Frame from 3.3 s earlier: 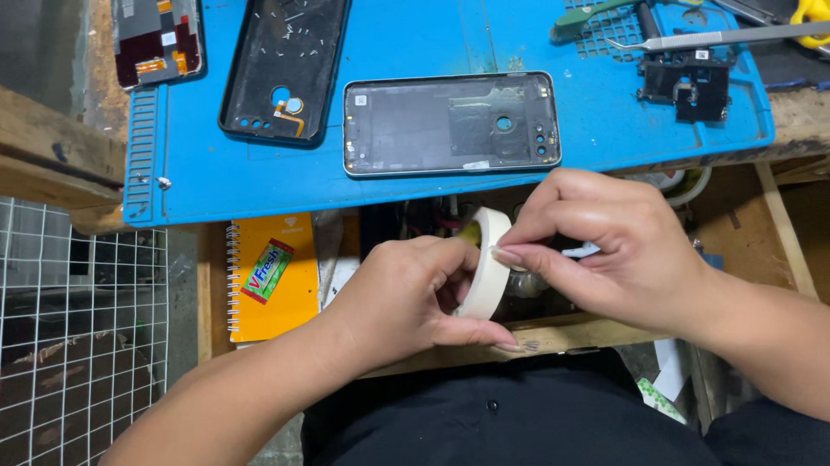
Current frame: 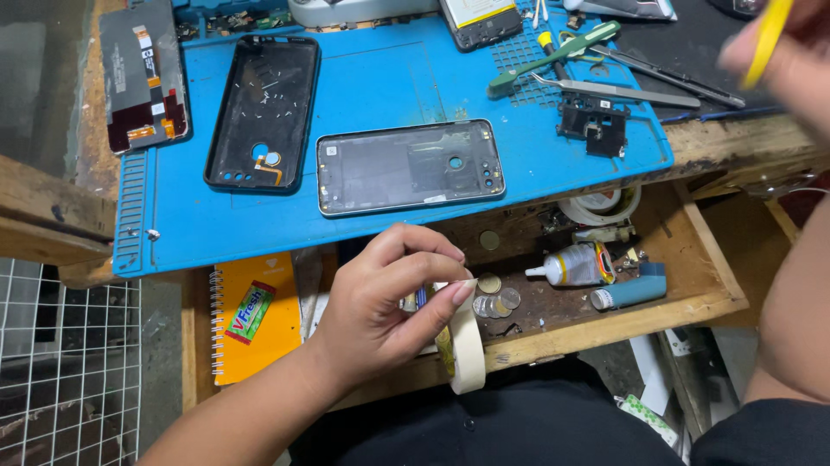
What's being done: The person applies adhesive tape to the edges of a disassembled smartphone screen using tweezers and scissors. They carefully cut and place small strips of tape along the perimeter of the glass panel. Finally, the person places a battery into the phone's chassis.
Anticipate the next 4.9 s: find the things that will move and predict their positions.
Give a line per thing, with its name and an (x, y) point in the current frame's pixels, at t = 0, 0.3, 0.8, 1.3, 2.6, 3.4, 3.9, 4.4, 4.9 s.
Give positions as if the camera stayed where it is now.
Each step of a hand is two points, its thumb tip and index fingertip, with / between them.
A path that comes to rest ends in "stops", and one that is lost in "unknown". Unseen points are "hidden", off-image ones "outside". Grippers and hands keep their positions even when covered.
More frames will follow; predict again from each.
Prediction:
yellow-handled scissors: (768, 39) (603, 283) (552, 297) (553, 289) (547, 305) (549, 308) (578, 290) (544, 287) (512, 288)
left hand: (463, 289)/(462, 280) (463, 291)/(463, 281) (459, 293)/(462, 285) (452, 293)/(455, 284) (456, 297)/(461, 286) (482, 380)/(472, 284) (478, 365)/(464, 272) (484, 366)/(464, 267) (486, 366)/(469, 266)
right hand: (714, 130)/(739, 60) (634, 330)/(590, 260) (592, 338)/(551, 276) (596, 332)/(547, 271) (591, 325)/(546, 298) (591, 340)/(547, 308) (615, 319)/(570, 270) (564, 307)/(554, 291) (505, 305)/(493, 279)

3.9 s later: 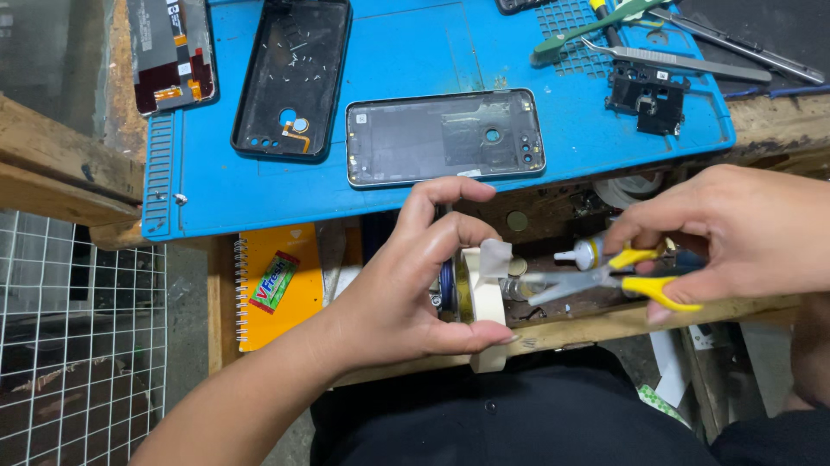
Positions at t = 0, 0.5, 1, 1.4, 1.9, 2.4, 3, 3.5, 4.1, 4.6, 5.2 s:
roll of white adhesive tape: (481, 312) (485, 312) (485, 309) (481, 309) (471, 317) (396, 309) (321, 300) stops
yellow-handled scissors: (610, 276) (571, 271) (543, 268) stops
small cut strip of white tape: (494, 259) (500, 258) (503, 258) (513, 251) (658, 99) (570, 112) (479, 123) (468, 115) (468, 106) stops
left hand: (505, 347)/(495, 251) (511, 348)/(495, 244) (514, 349)/(501, 244) (508, 345)/(511, 232) (487, 380)/(502, 203) (360, 332)/(379, 210) (409, 125)/(410, 119) (445, 80)/(449, 73) (450, 83)/(448, 78) (452, 85)/(450, 81) (456, 90)/(451, 83)
right hand: (647, 307)/(601, 254) (591, 293)/(581, 276) (535, 286)/(524, 259) (530, 270)/(530, 259) (669, 107)/(683, 92) (589, 108)/(603, 101) (491, 118)/(504, 106) (473, 109)/(487, 93) (485, 94)/(488, 84) (484, 97)/(492, 85) (487, 95)/(494, 85)

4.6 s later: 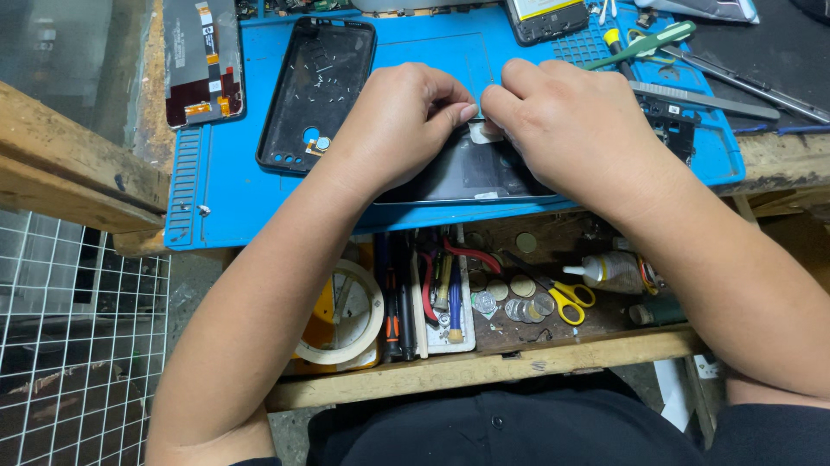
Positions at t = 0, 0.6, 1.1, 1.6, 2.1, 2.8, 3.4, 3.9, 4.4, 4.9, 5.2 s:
right hand: (500, 124)/(508, 113) (504, 122)/(511, 112) (503, 123)/(510, 115) (499, 125)/(513, 116) (501, 124)/(518, 120) (491, 127)/(519, 119) (493, 119)/(518, 110) (514, 116)/(552, 105) (510, 126)/(492, 121) (537, 157)/(484, 137) (534, 154)/(492, 135)

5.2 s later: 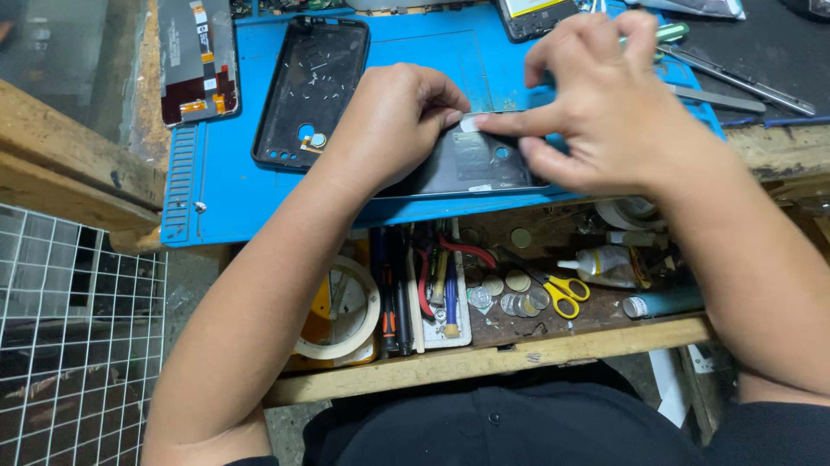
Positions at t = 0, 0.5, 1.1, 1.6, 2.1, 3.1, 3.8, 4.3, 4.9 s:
curved metal tweezers: (690, 93) (690, 93) (690, 93) (690, 93) (690, 93) (540, 113) (574, 105) (597, 28) (569, 90)
left hand: (456, 117)/(461, 104) (455, 102)/(456, 98) (455, 103)/(455, 101) (455, 104)/(458, 98) (461, 115)/(458, 103) (456, 97)/(452, 95) (453, 88)/(448, 96) (456, 93)/(447, 102) (457, 94)/(450, 98)
right hand: (527, 147)/(486, 128) (510, 159)/(485, 125) (507, 174)/(485, 132) (502, 177)/(478, 136) (723, 70)/(721, 55) (574, 122)/(533, 113) (586, 115)/(542, 102) (575, 64)/(588, 40) (547, 101)/(570, 96)

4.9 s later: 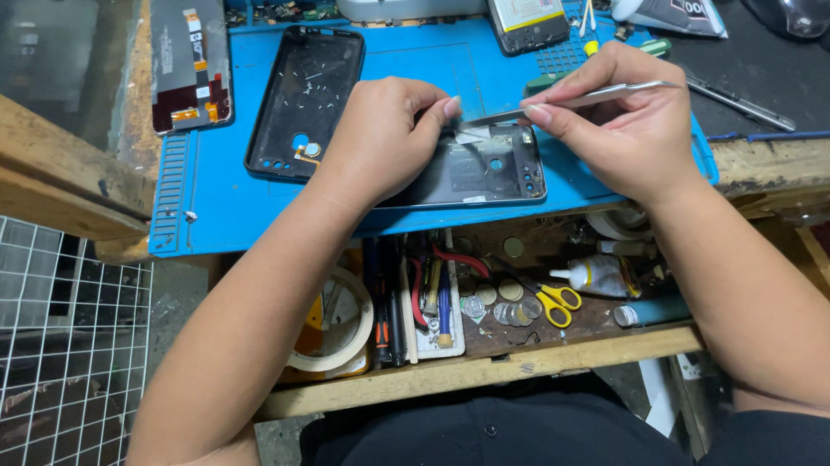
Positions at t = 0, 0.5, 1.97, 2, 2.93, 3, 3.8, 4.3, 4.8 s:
yellow-handled scissors: (541, 294) (541, 294) (541, 294) (541, 294) (541, 294) (541, 296) (625, 297) (567, 175) (560, 177)
small cut strip of white tape: (472, 135) (472, 135) (472, 135) (472, 135) (472, 135) (466, 147) (474, 173) (479, 179) (478, 182)
silver-edged phone chassis: (451, 167) (451, 167) (451, 167) (451, 167) (450, 175) (447, 179) (451, 207) (448, 214) (448, 215)
curved metal tweezers: (568, 102) (567, 94) (791, 36) (796, 42) (766, 88) stops
left hand: (455, 104)/(447, 109) (456, 106)/(449, 106) (458, 113)/(445, 110) (457, 114)/(445, 111) (438, 238)/(424, 111) (436, 236)/(421, 115) (434, 258)/(421, 157) (433, 267)/(422, 156) (433, 269)/(423, 151)
right hand: (543, 113)/(566, 109) (554, 105)/(574, 95) (808, 11)/(786, 24) (810, 19)/(793, 33) (572, 310)/(565, 302) (568, 314)/(560, 302) (664, 312)/(625, 268) (613, 199)/(579, 153) (603, 202)/(568, 158)

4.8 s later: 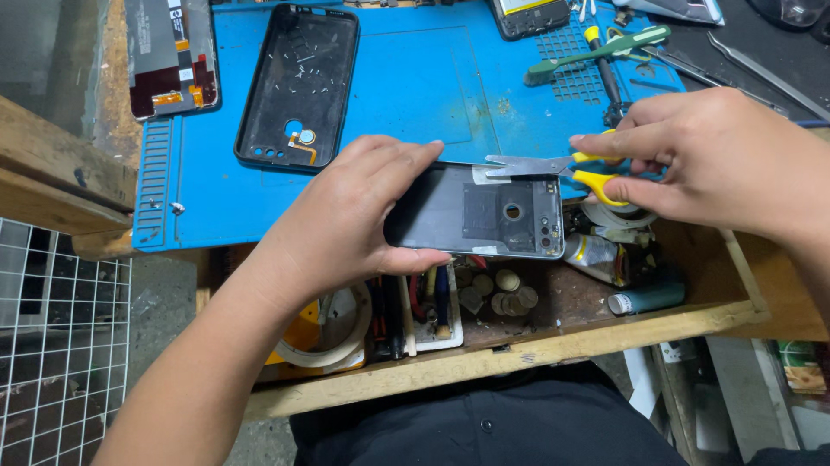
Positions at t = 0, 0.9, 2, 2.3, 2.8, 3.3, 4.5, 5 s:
yellow-handled scissors: (571, 170) (572, 173) (580, 145) (566, 179) (551, 176) (552, 178) (713, 42) (796, 49)
left hand: (444, 265)/(436, 143) (442, 268)/(439, 144) (435, 266)/(453, 188) (436, 266)/(441, 191) unknown
right hand: (611, 195)/(577, 150) (613, 195)/(580, 153) (604, 198)/(590, 139) (606, 214)/(567, 159) (588, 214)/(548, 153) (591, 207)/(554, 156) (698, 74)/(728, 32) (786, 76)/(809, 50)

